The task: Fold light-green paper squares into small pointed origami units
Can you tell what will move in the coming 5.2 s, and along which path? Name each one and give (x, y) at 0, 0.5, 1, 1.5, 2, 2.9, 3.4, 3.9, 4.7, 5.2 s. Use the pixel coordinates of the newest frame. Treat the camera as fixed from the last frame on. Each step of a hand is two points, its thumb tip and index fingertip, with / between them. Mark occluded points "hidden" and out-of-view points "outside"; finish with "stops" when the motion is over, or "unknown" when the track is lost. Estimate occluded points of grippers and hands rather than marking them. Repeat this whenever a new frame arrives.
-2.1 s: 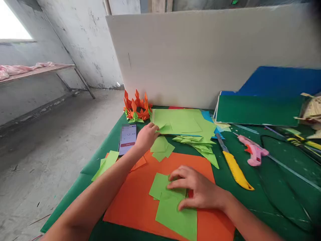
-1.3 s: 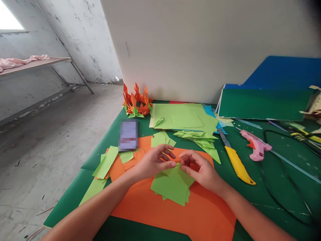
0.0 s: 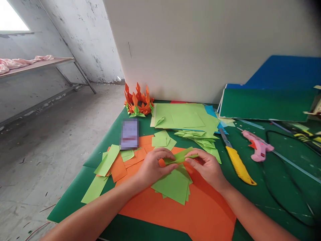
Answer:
small light-green paper sheet: (180, 157) (181, 160) (180, 163) (181, 163) (182, 164) (181, 159) (180, 162) (179, 164) (176, 162) (174, 164)
left hand: (178, 166)/(175, 161) (176, 165)/(176, 159) (178, 162)/(178, 164) (181, 161)/(177, 164) (179, 163)/(179, 164) (177, 158)/(181, 161) (175, 161)/(180, 164) (175, 162)/(178, 165) (173, 160)/(174, 167) (173, 162)/(174, 167)
right hand: (186, 159)/(186, 160) (185, 159)/(186, 156) (184, 161)/(185, 161) (182, 165)/(182, 168) (182, 165)/(184, 171) (186, 157)/(187, 164) (183, 160)/(184, 162) (183, 156)/(182, 154) (183, 165)/(179, 168) (179, 170)/(175, 172)

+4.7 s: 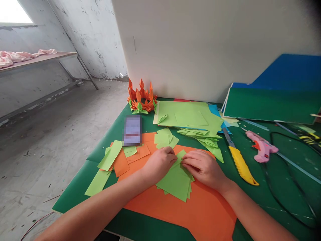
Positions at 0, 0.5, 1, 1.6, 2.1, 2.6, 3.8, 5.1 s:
left hand: (175, 157)/(176, 164) (175, 159)/(176, 165) (172, 158)/(177, 163) (168, 161)/(174, 166) (169, 162)/(173, 165) (174, 178)/(174, 156) (169, 159)/(176, 162) (171, 168)/(176, 164)
right hand: (185, 163)/(181, 166) (182, 167)/(177, 169) (174, 177)/(167, 176) (175, 177)/(167, 175) (194, 156)/(193, 161) (182, 163)/(174, 156) (179, 171)/(178, 173) (179, 167)/(180, 170)

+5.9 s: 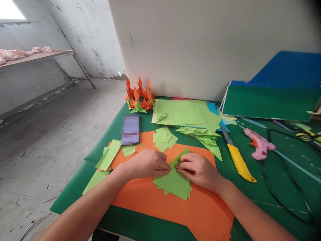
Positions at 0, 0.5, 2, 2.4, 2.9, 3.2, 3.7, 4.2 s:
small light-green paper sheet: (176, 163) (176, 163) (177, 163) (177, 164) (179, 164) (184, 164) (184, 167) (185, 169)
left hand: (167, 170)/(166, 174) (169, 169)/(165, 174) (166, 175)/(171, 177) (164, 173)/(172, 174) (166, 165)/(167, 167) (169, 162)/(172, 165) (163, 166)/(175, 168) (161, 165)/(175, 168)
right hand: (180, 168)/(176, 170) (180, 167)/(178, 171) (181, 173)/(177, 172) (182, 166)/(181, 167) (186, 159)/(177, 152) (187, 157)/(180, 147) (187, 159)/(179, 148) (182, 157)/(178, 152)

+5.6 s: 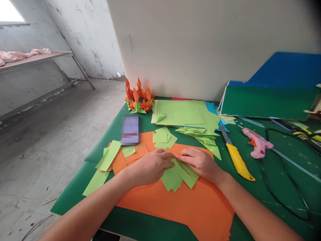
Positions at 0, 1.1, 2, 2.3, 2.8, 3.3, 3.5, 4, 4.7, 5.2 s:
left hand: (163, 165)/(173, 169) (164, 165)/(175, 164) (164, 167)/(177, 162) (163, 167)/(178, 162) (164, 167)/(177, 161) (164, 167)/(173, 164) (164, 167)/(174, 164) (162, 167)/(174, 165) (164, 166)/(175, 160) (163, 167)/(172, 162)
right hand: (185, 159)/(176, 159) (189, 155)/(183, 160) (182, 158)/(183, 159) (181, 159)/(180, 161) (181, 159)/(179, 162) (182, 160)/(179, 165) (181, 160)/(178, 165) (181, 161)/(178, 165) (182, 161)/(178, 165) (185, 164)/(189, 170)

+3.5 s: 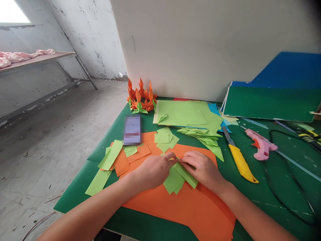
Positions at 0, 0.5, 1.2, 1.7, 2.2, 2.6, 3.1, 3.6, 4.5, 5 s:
small light-green paper sheet: (185, 173) (185, 173) (185, 173) (185, 173) (186, 172) (186, 164) (184, 158) stops
left hand: (166, 167)/(176, 164) (164, 167)/(176, 165) (166, 166)/(177, 161) (165, 167)/(174, 163) (166, 167)/(174, 163) (168, 165)/(175, 164) (170, 165)/(177, 166) (169, 164)/(176, 171) (170, 163)/(177, 167) (174, 164)/(179, 168)
right hand: (183, 161)/(180, 166) (183, 161)/(180, 165) (184, 162)/(180, 166) (187, 164)/(191, 171) (187, 164)/(192, 167) (192, 157)/(182, 158) (188, 166)/(179, 158) (187, 167)/(182, 168) (185, 167)/(184, 170) (185, 164)/(182, 168)

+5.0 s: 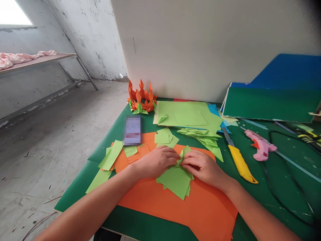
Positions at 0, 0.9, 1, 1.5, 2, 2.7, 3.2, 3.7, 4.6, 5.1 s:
left hand: (174, 164)/(179, 168) (169, 164)/(177, 170) (169, 164)/(178, 170) (168, 167)/(172, 175) (167, 165)/(179, 170) (167, 166)/(175, 176) (166, 163)/(180, 169) (166, 165)/(178, 173) (167, 164)/(177, 172) (170, 163)/(180, 167)
right hand: (185, 164)/(182, 168) (184, 162)/(186, 165) (184, 162)/(185, 164) (184, 162)/(185, 164) (183, 161)/(184, 163) (183, 161)/(185, 164) (182, 161)/(184, 164) (180, 162)/(184, 164) (188, 158)/(185, 164) (185, 165)/(180, 166)

